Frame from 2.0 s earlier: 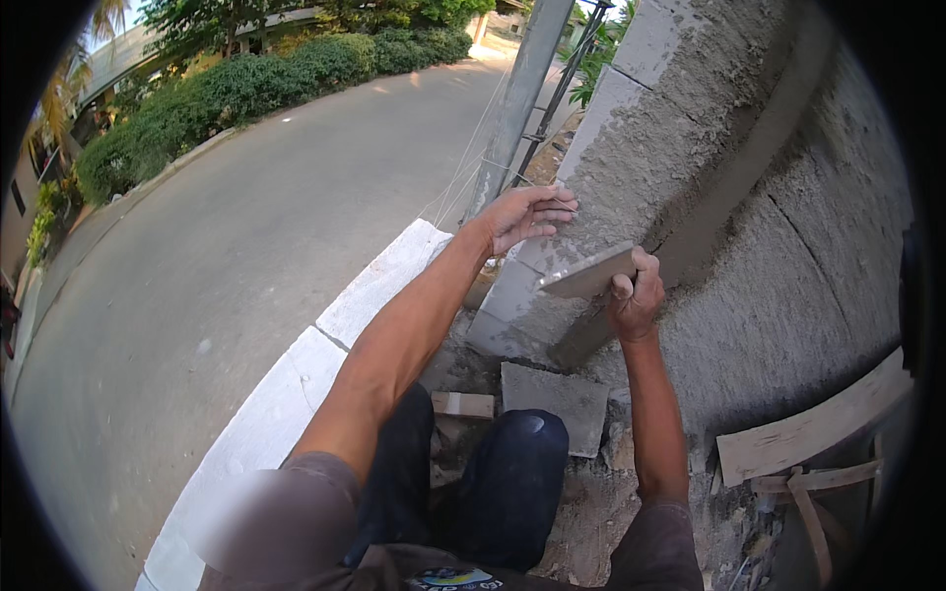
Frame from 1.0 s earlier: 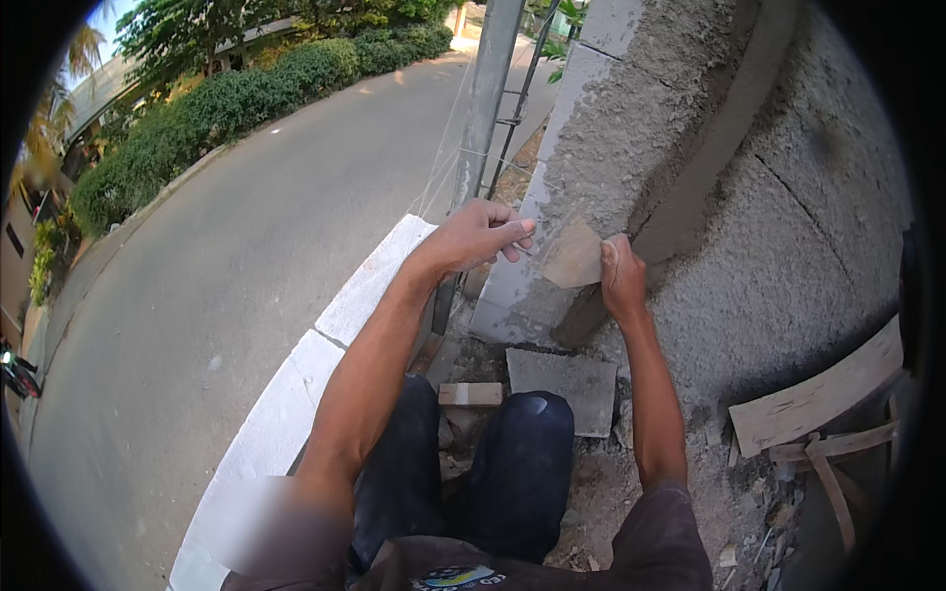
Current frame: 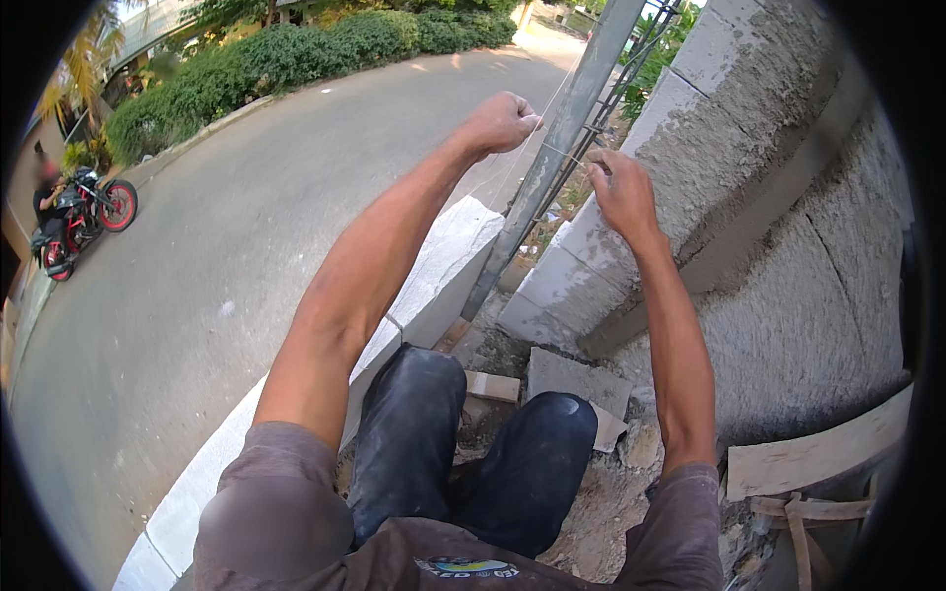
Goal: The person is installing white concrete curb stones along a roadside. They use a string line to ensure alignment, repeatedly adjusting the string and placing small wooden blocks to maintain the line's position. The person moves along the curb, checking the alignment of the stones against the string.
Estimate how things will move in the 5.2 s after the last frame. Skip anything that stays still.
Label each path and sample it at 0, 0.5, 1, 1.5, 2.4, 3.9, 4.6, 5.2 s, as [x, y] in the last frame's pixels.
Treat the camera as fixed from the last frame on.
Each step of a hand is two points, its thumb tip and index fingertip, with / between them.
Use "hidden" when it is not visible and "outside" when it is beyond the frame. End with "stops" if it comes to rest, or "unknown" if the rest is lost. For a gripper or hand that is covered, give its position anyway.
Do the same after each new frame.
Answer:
thin white string line: [544, 136] [543, 141] [534, 141] [518, 157] [514, 162] outside hidden hidden
left hand: [540, 123]/[525, 134] [537, 136]/[516, 145] [529, 148]/[506, 158] [505, 167]/[484, 179] [475, 191]/[454, 205] outside unknown
right hand: [593, 165]/[593, 156] [584, 159]/[583, 157] [585, 176]/[581, 165] [540, 205]/[531, 197] [581, 123]/[564, 118] [363, 497]/[373, 483] outside unknown

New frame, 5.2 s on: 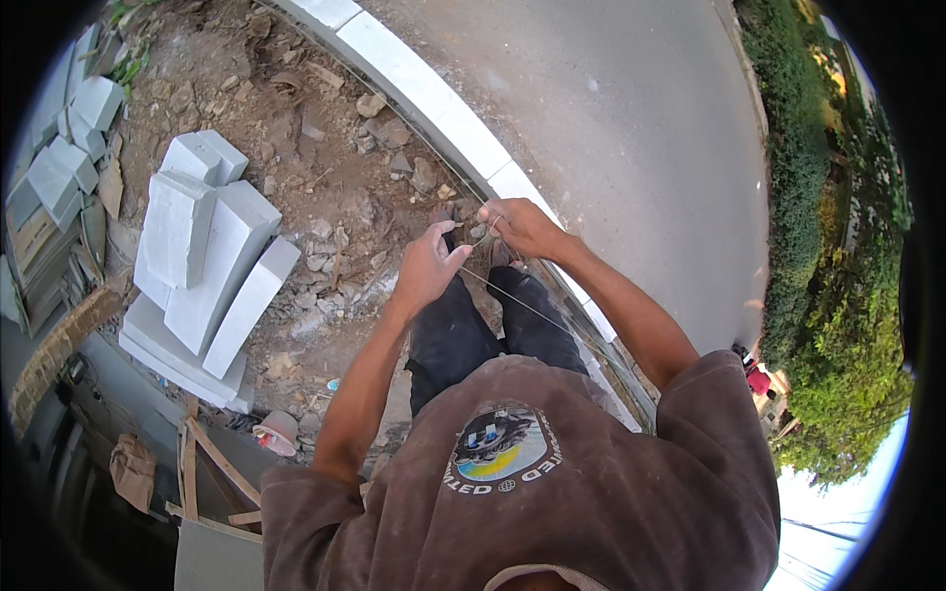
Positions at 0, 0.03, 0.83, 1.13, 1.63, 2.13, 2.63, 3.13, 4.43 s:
thin white string line: [477, 248] [483, 251] [484, 229] [478, 260] [505, 316] [503, 334] [511, 320] [499, 291] [552, 302]
left hand: [464, 248]/[452, 239] [470, 245]/[457, 238] [422, 250]/[428, 261] [404, 273]/[406, 288] [437, 304]/[409, 322] [478, 345]/[468, 346] [458, 279]/[481, 275] [452, 281]/[478, 274] [498, 275]/[490, 233]
right hand: [486, 216]/[493, 222] [483, 215]/[490, 222] [604, 286]/[601, 283] [535, 328]/[525, 319] [488, 377]/[485, 353] [476, 388]/[467, 358] [529, 362]/[532, 331] [524, 299]/[519, 296] [512, 267]/[518, 263]

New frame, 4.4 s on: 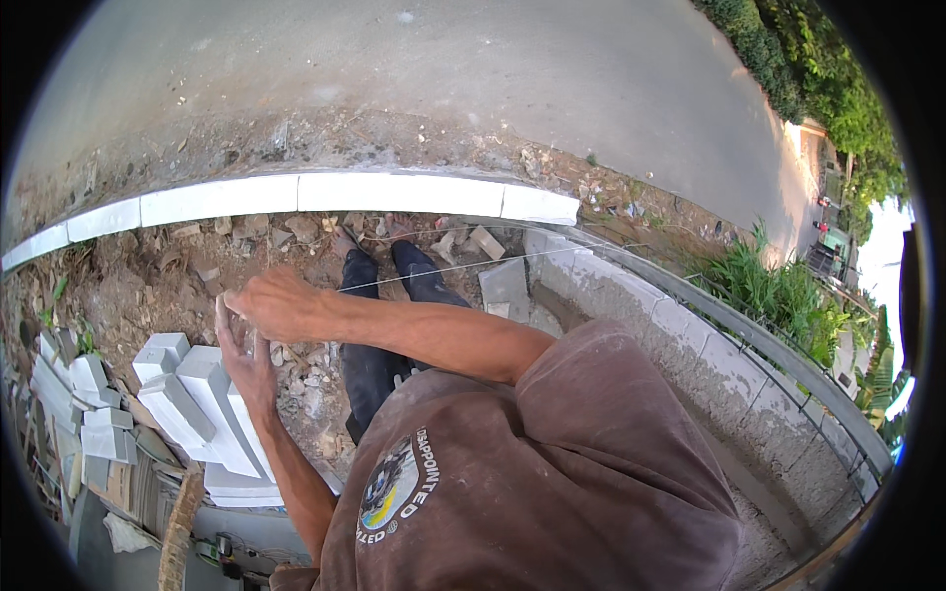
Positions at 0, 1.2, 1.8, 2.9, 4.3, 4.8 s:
thin white string line: [347, 288] [139, 402] [55, 305] [26, 314] hidden hidden
left hand: [255, 323]/[227, 301] [151, 475]/[152, 469] [135, 421]/[135, 417] [139, 465]/[143, 459] [74, 450]/[77, 447] [57, 444]/[60, 442]
right hand: [252, 312]/[255, 303] [144, 283]/[154, 275] [51, 308]/[57, 293] [24, 315]/[27, 309] unknown

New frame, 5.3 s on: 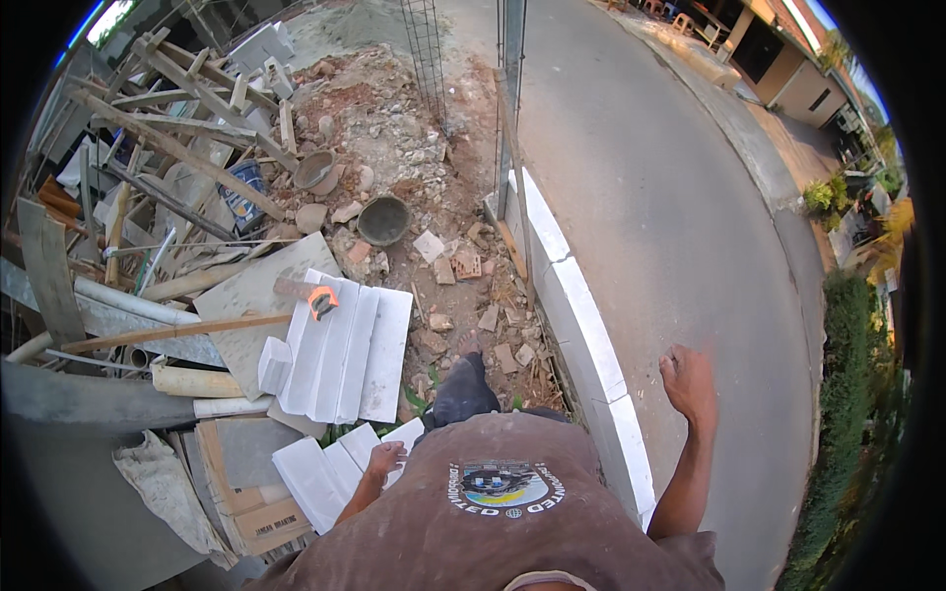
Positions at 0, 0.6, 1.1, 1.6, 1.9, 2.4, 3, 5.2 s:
thin white string line: [668, 358] [616, 307] [591, 235] [597, 208] [580, 207] [629, 251] [573, 200] [496, 305]
left hand: [399, 440]/[402, 442] [367, 288]/[371, 292] [557, 236]/[563, 237] [588, 192]/[576, 197] [613, 154]/[598, 159] [616, 140]/[601, 142] [582, 47]/[563, 40] unknown
right hand: [666, 363]/[673, 369] [612, 306]/[612, 314] [591, 234]/[593, 244] [581, 222]/[587, 213] [567, 269]/[573, 268] [674, 415]/[670, 418] [567, 344]/[566, 347] [558, 394]/[558, 393]

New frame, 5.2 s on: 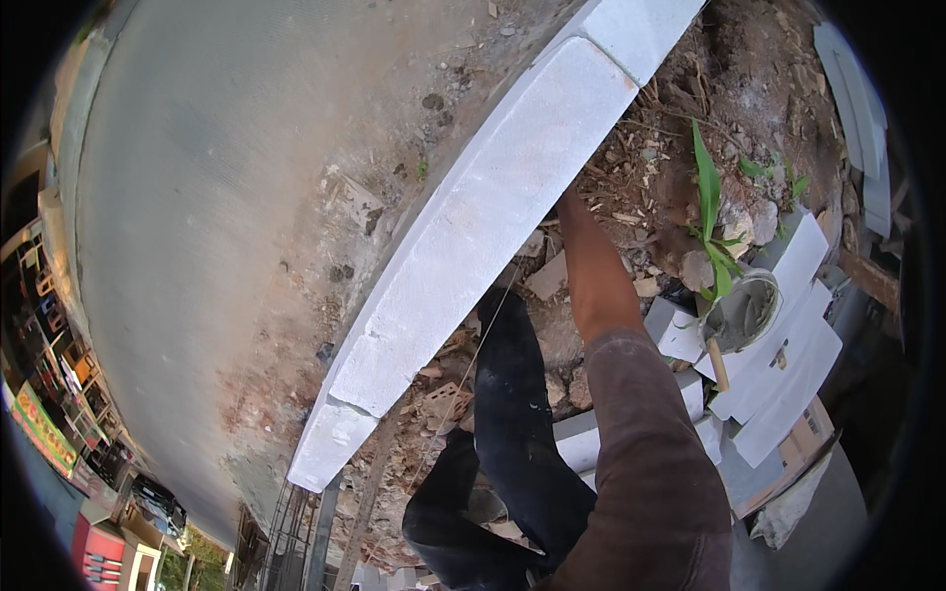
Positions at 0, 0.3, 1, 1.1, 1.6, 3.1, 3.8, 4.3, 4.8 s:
thin white string line: [480, 343] [418, 388] [543, 454] [529, 512] outside [314, 550] [318, 523] [327, 519] [329, 534]
right hand: [552, 145]/[544, 141] [549, 200]/[556, 186] [636, 370]/[636, 362] [639, 430]/[643, 408] unknown

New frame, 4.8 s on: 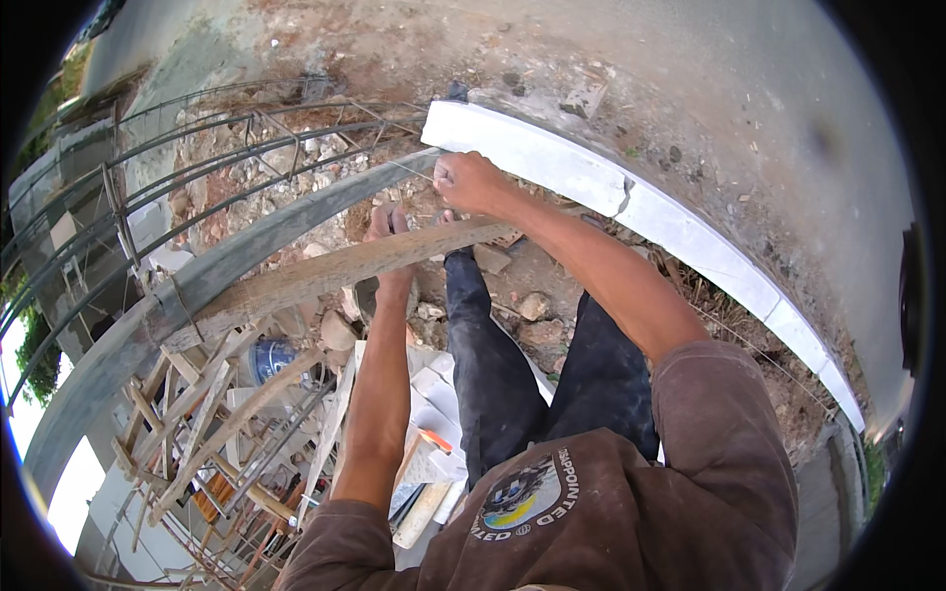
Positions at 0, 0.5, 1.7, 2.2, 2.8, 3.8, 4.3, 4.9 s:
thin white string line: [415, 173] [411, 173] [420, 192] [387, 159] [400, 165] [394, 181] [403, 170] [392, 199]
left hand: [400, 210]/[398, 212] [445, 216]/[438, 220] [425, 224]/[424, 218] [372, 166]/[386, 156] [368, 161]/[379, 160] [360, 233]/[367, 228] [346, 238]/[349, 231] [392, 202]/[408, 191]
right hand: [443, 182]/[447, 181] [427, 169]/[430, 168] [424, 173]/[426, 178] [389, 154]/[391, 154] [405, 165]/[415, 166] [396, 177]/[396, 182] [425, 158]/[435, 170] [421, 205]/[426, 204]

